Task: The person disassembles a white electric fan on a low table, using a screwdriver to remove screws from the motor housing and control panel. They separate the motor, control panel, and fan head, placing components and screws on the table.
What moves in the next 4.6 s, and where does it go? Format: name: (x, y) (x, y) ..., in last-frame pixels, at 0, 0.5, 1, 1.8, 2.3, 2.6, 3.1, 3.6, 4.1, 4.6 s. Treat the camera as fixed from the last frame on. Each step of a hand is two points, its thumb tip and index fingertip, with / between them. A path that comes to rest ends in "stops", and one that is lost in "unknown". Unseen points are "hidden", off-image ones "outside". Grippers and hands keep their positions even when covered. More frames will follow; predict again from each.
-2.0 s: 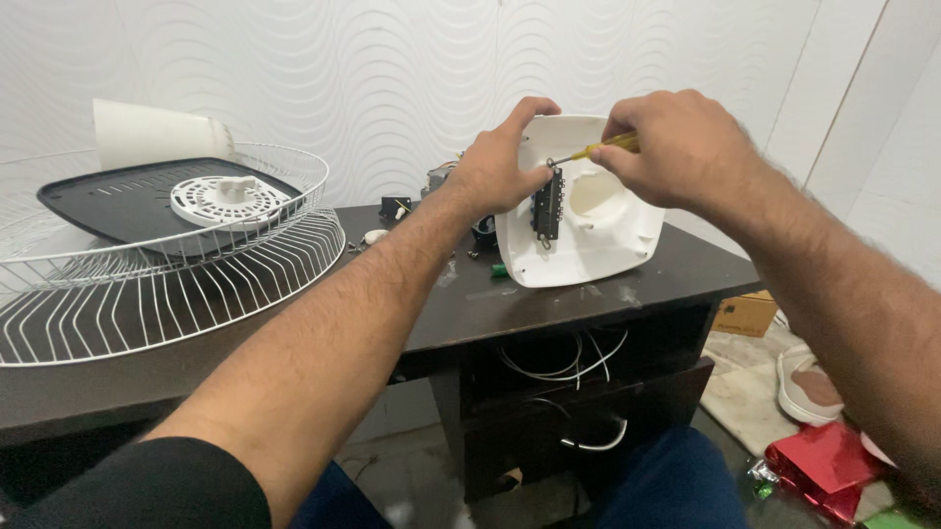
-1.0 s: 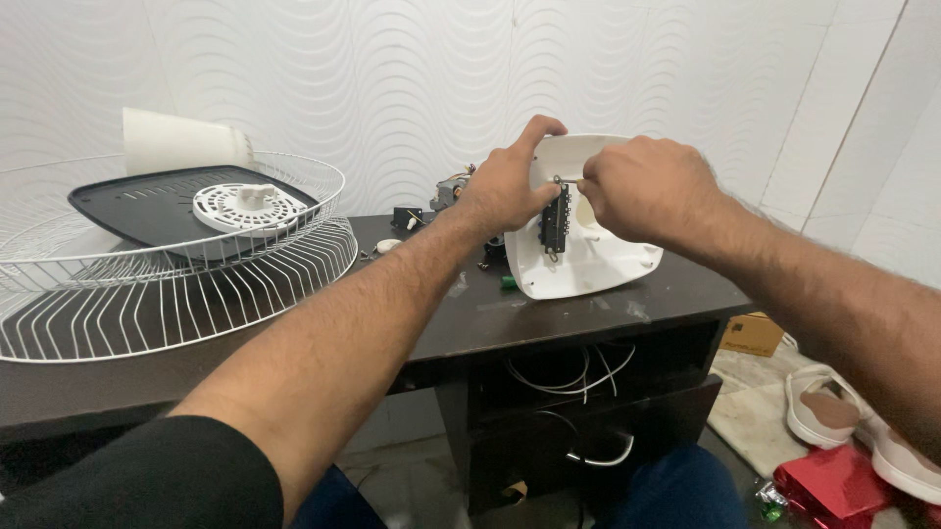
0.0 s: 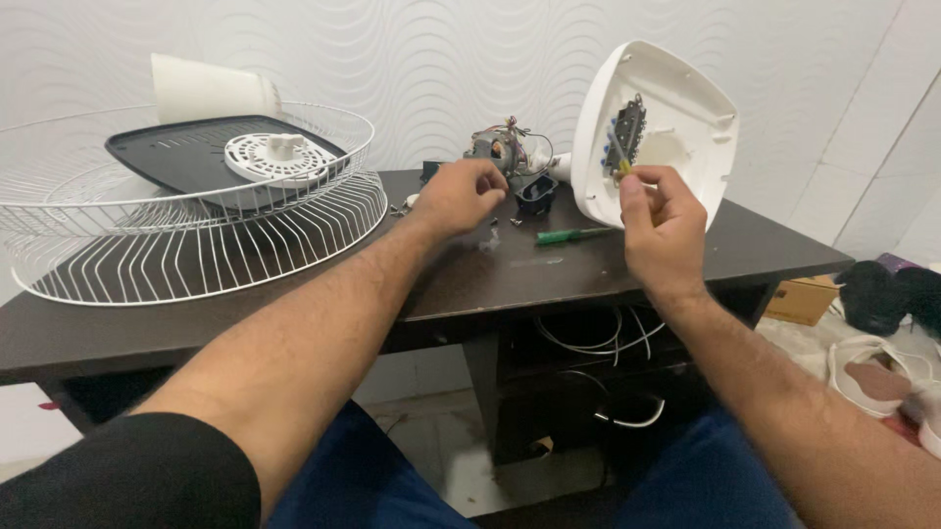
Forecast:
yellow-handled screwdriver: (625, 166) (610, 175) (612, 174) (611, 176) (607, 175) (608, 176) (622, 170) (655, 164) (643, 162) (647, 162)
left hand: (500, 194)/(499, 188) (491, 222)/(498, 218) (458, 193)/(467, 187) (500, 204)/(516, 201) (535, 213)/(538, 207) (528, 207)/(527, 205) (515, 207)/(515, 200) (508, 202)/(493, 185) (511, 202)/(501, 189) (521, 201)/(515, 193)
right hand: (624, 183)/(613, 183) (615, 187)/(605, 195) (616, 185)/(605, 193) (614, 186)/(605, 195) (612, 184)/(603, 194) (613, 185)/(603, 193) (626, 181)/(614, 188) (658, 173)/(637, 188) (646, 173)/(628, 186) (649, 173)/(630, 187)

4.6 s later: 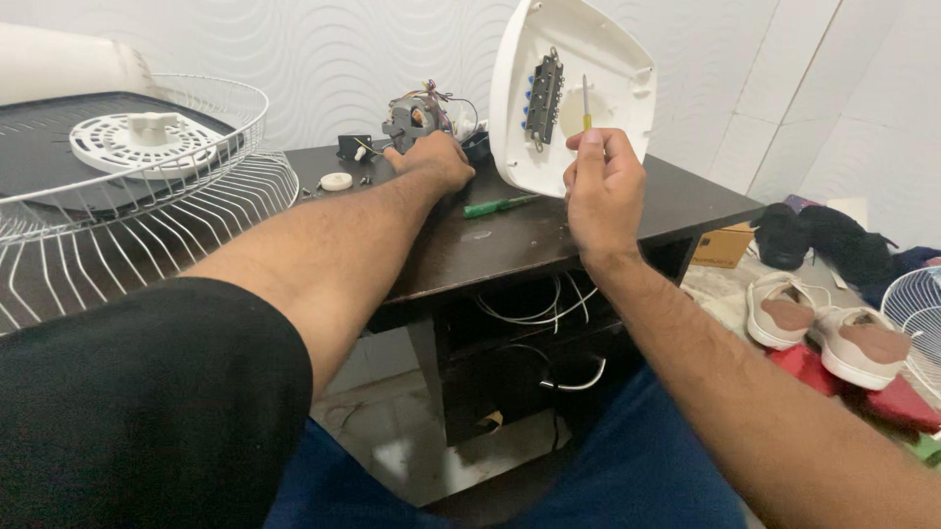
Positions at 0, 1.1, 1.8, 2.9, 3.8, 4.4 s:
yellow-handled screwdriver: (587, 122) (589, 109) (593, 146) (651, 107) (582, 159) (575, 158)
small metal screw: hidden (558, 71) (556, 126) hidden (534, 168) (534, 166)
left hand: (464, 174)/(458, 166) (551, 72)/(555, 63) (553, 123)/(551, 124) (545, 92)/outside (520, 164)/(529, 121) (521, 164)/(529, 119)
right hand: (589, 133)/(572, 150) (593, 124)/(577, 136) (587, 157)/(588, 141) (600, 117)/(606, 118) (547, 165)/(549, 166) (541, 166)/(546, 168)

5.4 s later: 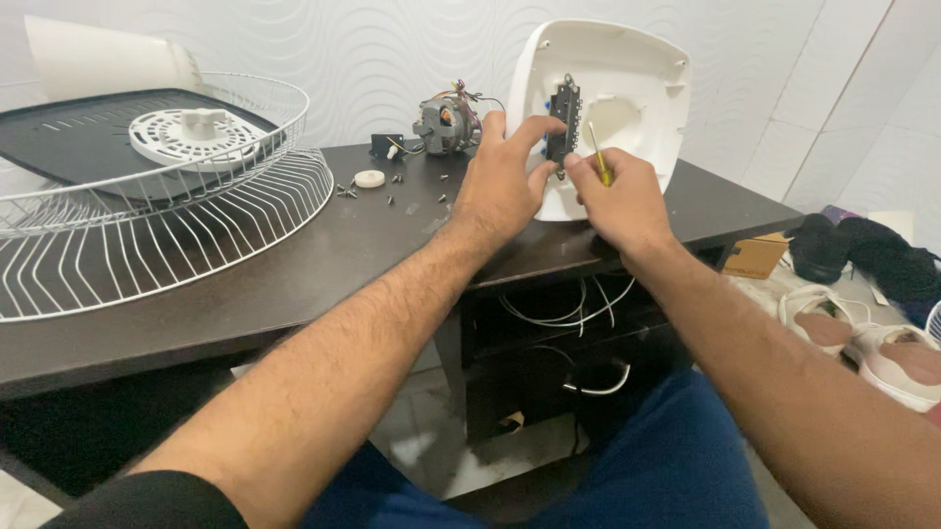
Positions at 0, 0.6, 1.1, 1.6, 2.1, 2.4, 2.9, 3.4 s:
yellow-handled screwdriver: (601, 165) (603, 198) (601, 196) (600, 197) (590, 190) (603, 185) stops
right hand: (578, 156)/(577, 175) (604, 213)/(603, 195) (602, 210)/(601, 194) (600, 211)/(599, 196) (598, 189)/(622, 199) (598, 188)/(622, 189) (600, 194)/(626, 186) (597, 187)/(622, 193)

